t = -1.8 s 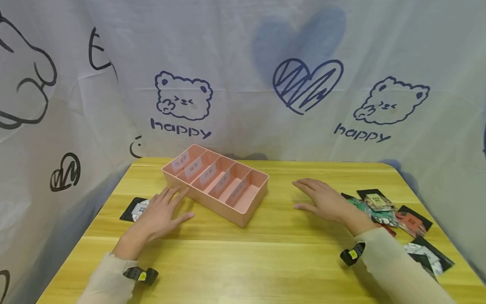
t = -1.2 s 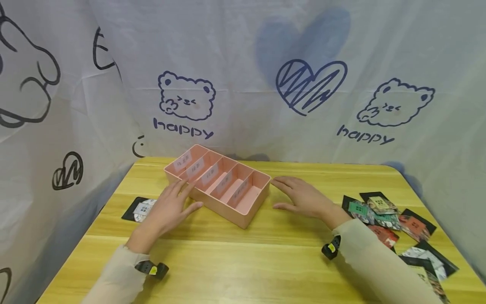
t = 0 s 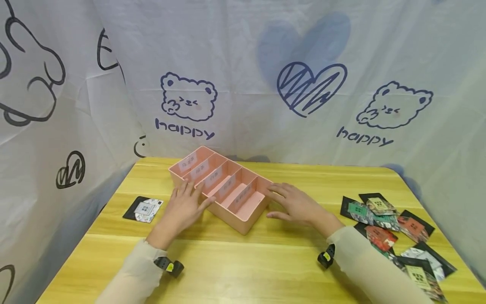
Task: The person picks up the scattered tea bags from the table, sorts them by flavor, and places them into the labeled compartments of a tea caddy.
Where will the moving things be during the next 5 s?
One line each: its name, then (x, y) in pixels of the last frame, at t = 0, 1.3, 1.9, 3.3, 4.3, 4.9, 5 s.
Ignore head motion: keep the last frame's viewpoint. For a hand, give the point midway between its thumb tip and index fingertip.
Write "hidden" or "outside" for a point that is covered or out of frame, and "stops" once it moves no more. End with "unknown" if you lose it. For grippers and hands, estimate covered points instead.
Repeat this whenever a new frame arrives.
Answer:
pink divided tea caddy: (221, 186) (230, 194) (231, 197) (244, 209) (261, 219) (268, 224) (268, 224)
left hand: (209, 187) (216, 192) (216, 195) (224, 203) (239, 207) (247, 209) (247, 208)
right hand: (263, 201) (265, 216) (266, 212) (277, 230) (286, 254) (293, 263) (293, 263)

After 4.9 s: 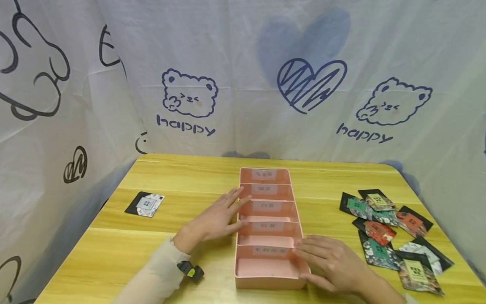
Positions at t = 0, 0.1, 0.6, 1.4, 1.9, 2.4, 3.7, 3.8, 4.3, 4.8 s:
right hand: (292, 257) (293, 256) (292, 233) (303, 218) (318, 200) (336, 196) (351, 202) stops

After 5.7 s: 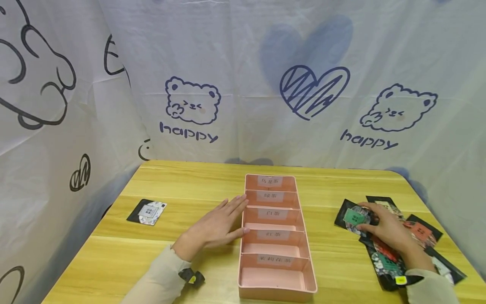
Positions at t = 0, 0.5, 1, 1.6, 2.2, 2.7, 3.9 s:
green-label tea bag: (353, 217) (349, 213) (345, 212) (343, 211) (332, 209) (319, 205) (291, 212)
right hand: (347, 211) (349, 204) (349, 200) (345, 194) (330, 189) (317, 185) (286, 190)

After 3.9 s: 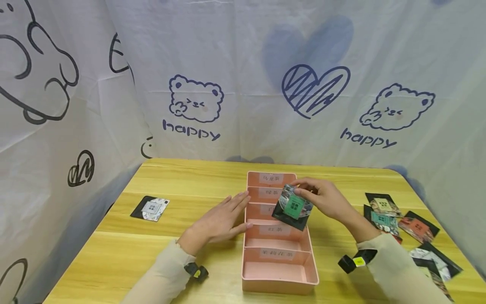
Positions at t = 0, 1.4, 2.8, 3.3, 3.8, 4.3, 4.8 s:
green-label tea bag: (293, 207) (275, 189) (273, 198) stops
right hand: (288, 187) (269, 172) (272, 182) (284, 182) (298, 184) (317, 186) (342, 189)

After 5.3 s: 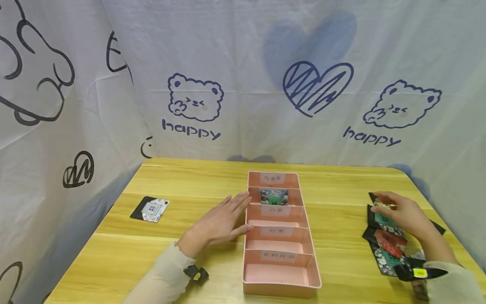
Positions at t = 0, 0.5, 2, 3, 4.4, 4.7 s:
yellow-label tea bag: (382, 202) (382, 202) (383, 203) (382, 196) (349, 186) (338, 185)
right hand: (362, 197) (374, 202) (381, 201) (379, 200) (346, 174) (334, 172)

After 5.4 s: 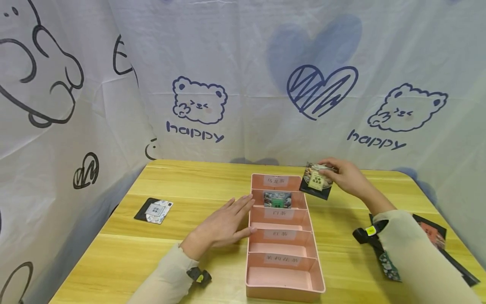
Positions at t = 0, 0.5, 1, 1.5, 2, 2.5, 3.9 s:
yellow-label tea bag: (317, 181) (302, 173) (290, 172) (288, 180) (288, 185) stops
right hand: (312, 167) (297, 159) (287, 159) (284, 167) (283, 173) (282, 180) (313, 177)

